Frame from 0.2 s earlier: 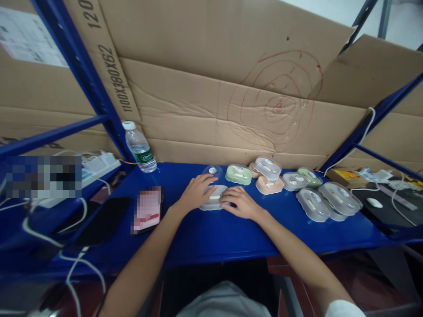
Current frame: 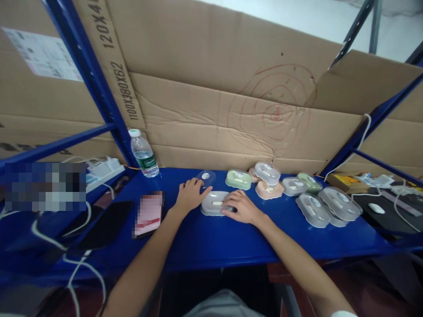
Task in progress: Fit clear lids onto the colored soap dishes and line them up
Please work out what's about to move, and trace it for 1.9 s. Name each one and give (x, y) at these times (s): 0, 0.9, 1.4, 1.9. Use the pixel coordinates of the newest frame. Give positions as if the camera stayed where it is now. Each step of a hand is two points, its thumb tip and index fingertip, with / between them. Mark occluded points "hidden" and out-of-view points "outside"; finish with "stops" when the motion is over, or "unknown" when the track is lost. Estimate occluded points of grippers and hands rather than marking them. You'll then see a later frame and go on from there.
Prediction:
grey soap dish: (216, 203) (218, 197) stops
clear plastic lid: (206, 178) (220, 188) stops
left hand: (209, 188)/(205, 185) (211, 193)/(213, 183) (214, 203)/(215, 188) (216, 203)/(217, 189)
right hand: (221, 212)/(221, 207) (227, 204)/(230, 181) (229, 200)/(226, 184) (229, 200)/(228, 184)

